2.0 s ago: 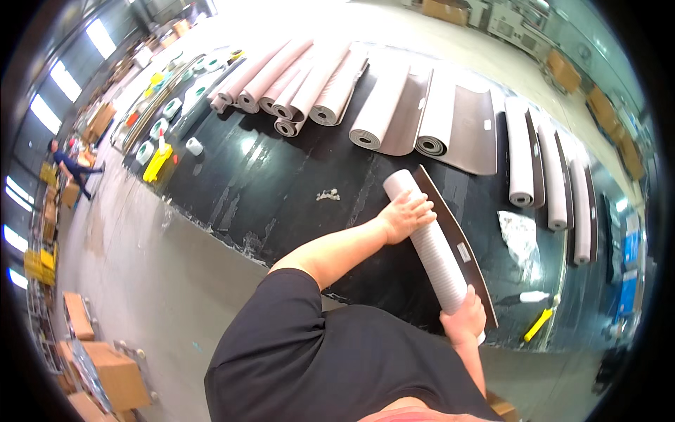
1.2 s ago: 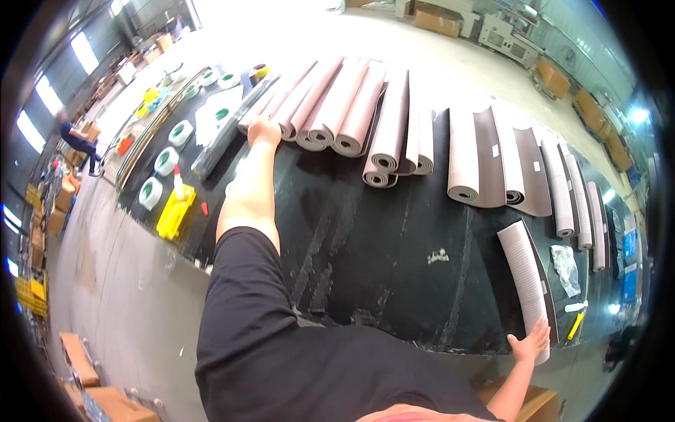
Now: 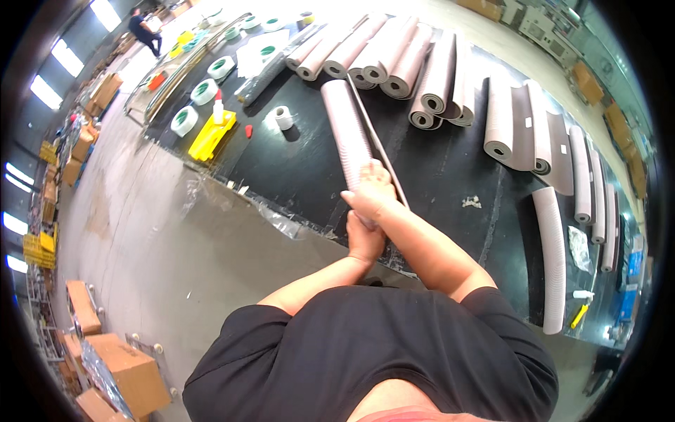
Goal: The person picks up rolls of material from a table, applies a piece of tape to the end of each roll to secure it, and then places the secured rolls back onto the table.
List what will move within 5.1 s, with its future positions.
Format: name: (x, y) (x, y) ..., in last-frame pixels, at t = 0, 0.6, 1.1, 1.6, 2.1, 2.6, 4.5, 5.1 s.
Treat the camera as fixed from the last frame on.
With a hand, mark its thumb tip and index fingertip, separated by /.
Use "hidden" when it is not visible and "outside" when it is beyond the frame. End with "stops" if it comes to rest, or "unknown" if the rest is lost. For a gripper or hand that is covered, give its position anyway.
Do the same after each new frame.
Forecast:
rolled pink ribbed mat: (353, 142) (378, 207) (376, 211) (378, 208) (385, 208) (387, 206) (381, 192) (385, 182)
small roll of clear wrapping film: (283, 117) (283, 117) (283, 117) (284, 119) (379, 167) (398, 175) (387, 168) (346, 194)
left hand: (386, 214)/(374, 207) (337, 200)/(337, 186) (341, 176)/(346, 162) (278, 108)/(282, 101) (378, 170)/(388, 164) (390, 176)/(401, 170) (383, 175)/(389, 136) (345, 193)/(367, 166)
right hand: (345, 196)/(370, 156) (426, 236)/(411, 203) (407, 207)/(412, 210) (415, 201)/(418, 190) (410, 198)/(418, 189) (401, 197)/(403, 196) (389, 203)/(393, 198) (375, 204)/(398, 178)

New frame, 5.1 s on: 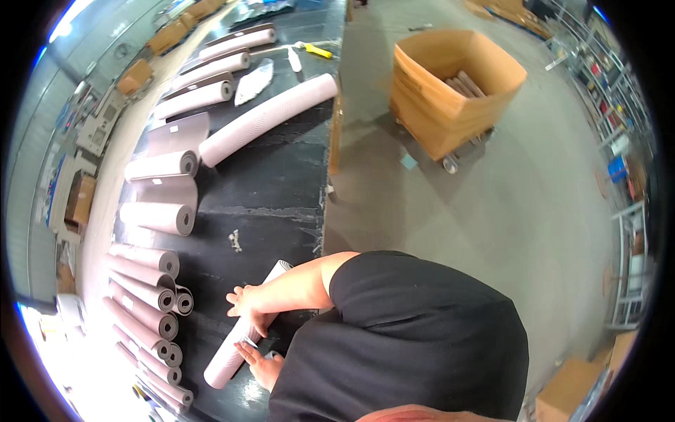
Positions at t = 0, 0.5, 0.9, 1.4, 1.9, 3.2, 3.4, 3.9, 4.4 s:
rolled pink ribbed mat: (247, 327) (246, 330) (253, 324) (253, 323) (229, 294) (152, 381) (163, 391) stops
rolled pink ribbed mat: (137, 331) (137, 331) (137, 331) (137, 331) (137, 331) (137, 331) (137, 331) (135, 323) (258, 343)
small roll of clear wrapping film: (271, 357) (268, 346) (266, 343) (276, 343) (270, 314) (252, 399) (252, 399) (251, 403) outside
left hand: (271, 357)/(240, 344) (269, 347)/(241, 334) (266, 347)/(239, 334) (280, 343)/(247, 331) (253, 298)/(257, 301) (268, 396)/(246, 398) (268, 396)/(247, 398) (264, 403)/(240, 408) outside
right hand: (268, 333)/(240, 315) (272, 322)/(252, 310) (268, 334)/(245, 306) (278, 307)/(248, 283) (236, 294)/(224, 270) (152, 375)/(135, 355) (155, 354)/(139, 339) (150, 342)/(141, 323) (281, 296)/(249, 309)

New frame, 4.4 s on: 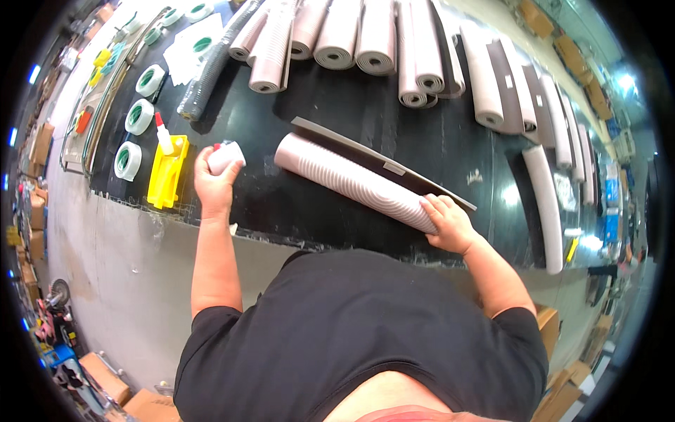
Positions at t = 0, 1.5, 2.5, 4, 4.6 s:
rolled pink ribbed mat: (364, 183) (365, 207) (370, 208) (363, 169) (370, 154)
small roll of clear wrapping film: (225, 158) (398, 189) (392, 149) hidden hidden
left hand: (243, 162)/(219, 147) (385, 192)/(402, 179) (381, 149)/(380, 137) (406, 174)/(391, 151) (373, 192)/(388, 160)
right hand: (429, 227)/(422, 192) (411, 192)/(411, 187) (391, 211)/(388, 201) (394, 218)/(402, 178) (404, 200)/(412, 161)

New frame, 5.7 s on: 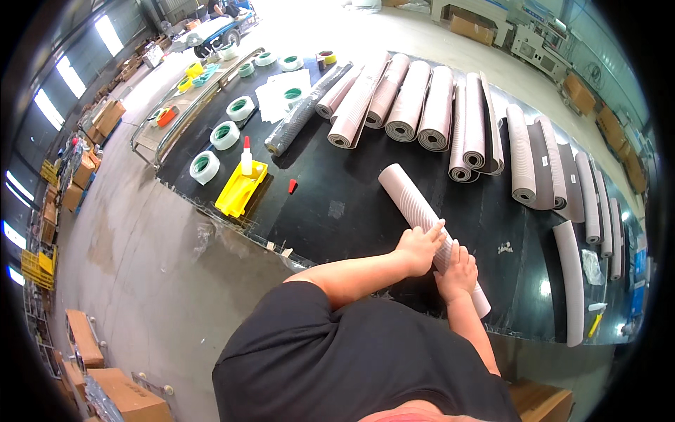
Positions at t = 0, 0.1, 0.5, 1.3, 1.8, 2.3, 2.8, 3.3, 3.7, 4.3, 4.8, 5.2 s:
rolled pink ribbed mat: (432, 232) (433, 233) (450, 230) (466, 220) (441, 177) (433, 111) stops
rolled pink ribbed mat: (475, 120) (475, 120) (475, 120) (475, 120) (475, 120) (476, 106) (480, 138) (440, 261) (443, 263) (452, 267) (463, 266) (458, 264)
small roll of clear wrapping film: hidden hidden (409, 268) (413, 290) (373, 228) (371, 223) (446, 198) (367, 221) (375, 258) (385, 245) (464, 241) (462, 247)
left hand: (422, 262)/(439, 234) (410, 270)/(428, 238) (422, 274)/(419, 228) (430, 279)/(428, 277) (382, 254)/(389, 234) (380, 244)/(387, 230) (447, 197)/(458, 174) (369, 223)/(382, 195) (378, 253)/(393, 226) (392, 239)/(410, 215) (456, 247)/(471, 216) (442, 241)/(464, 230)
right hand: (434, 278)/(457, 243) (436, 279)/(460, 246) (445, 278)/(472, 240) (463, 230)/(482, 218) (431, 184)/(447, 160) (468, 130)/(488, 119) (479, 156)/(497, 143) (466, 299)/(465, 273) (453, 291)/(470, 269) (462, 265)/(474, 252) (463, 257)/(471, 239) (466, 255)/(468, 247)

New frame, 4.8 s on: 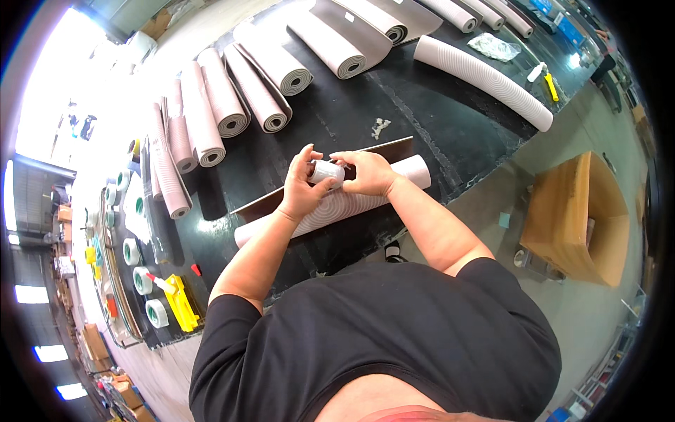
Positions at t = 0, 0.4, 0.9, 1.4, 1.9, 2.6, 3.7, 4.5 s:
rolled pink ribbed mat: (337, 203) (338, 203) (338, 206) (334, 207) (343, 218) (322, 180) (319, 171) (332, 167)
small roll of clear wrapping film: (327, 173) (334, 177) (330, 166) (321, 150) (315, 146) (315, 146) (315, 208) hidden
left hand: (329, 183)/(312, 148) (316, 190)/(322, 162) (317, 163)/(322, 154) (310, 150)/(309, 143) (341, 191)/(333, 183) (310, 206)/(305, 174) (316, 216)/(312, 181) (330, 203)/(330, 168)
right hand: (341, 185)/(335, 161) (345, 178)/(339, 171) (348, 180)/(343, 176) (336, 196)/(341, 186) (360, 231)/(344, 204) (334, 172)/(347, 158) (349, 197)/(347, 162) (357, 191)/(362, 147)

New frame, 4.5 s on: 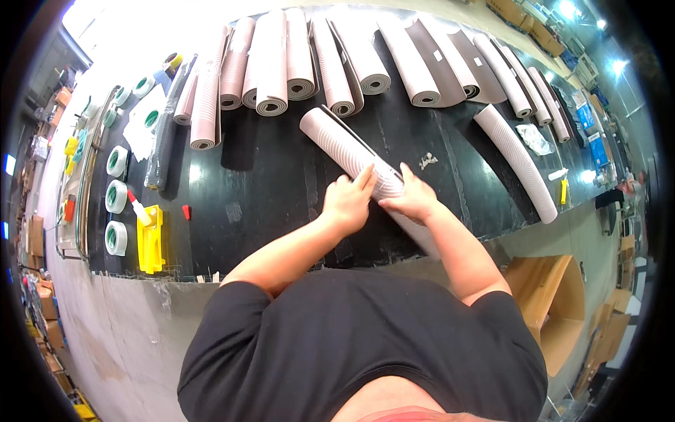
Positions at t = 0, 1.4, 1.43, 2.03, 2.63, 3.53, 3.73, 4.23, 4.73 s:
rolled pink ribbed mat: (369, 174) (400, 176) (401, 176) (396, 140) (232, 71) stops
rolled pink ribbed mat: (331, 65) (331, 65) (331, 65) (331, 65) (331, 65) (372, 138) (370, 194) (379, 223) (377, 241)
small roll of clear wrapping film: hidden (380, 213) (379, 214) (295, 205) (294, 214) (278, 222) (306, 217) (365, 224) (342, 159)
left hand: (358, 205)/(372, 174) (392, 198)/(388, 200) (391, 198)/(386, 201) (310, 230)/(309, 223) (305, 235)/(304, 232) (276, 222)/(278, 218) (299, 215)/(300, 214) (362, 207)/(364, 206) (335, 154)/(337, 151)
right hand: (386, 205)/(403, 169) (386, 180)/(401, 161) (388, 178)/(401, 161) (415, 176)/(418, 131) (244, 66)/(245, 57) (406, 204)/(411, 165) (428, 235)/(429, 201) (392, 213)/(405, 209) (391, 209)/(392, 205)

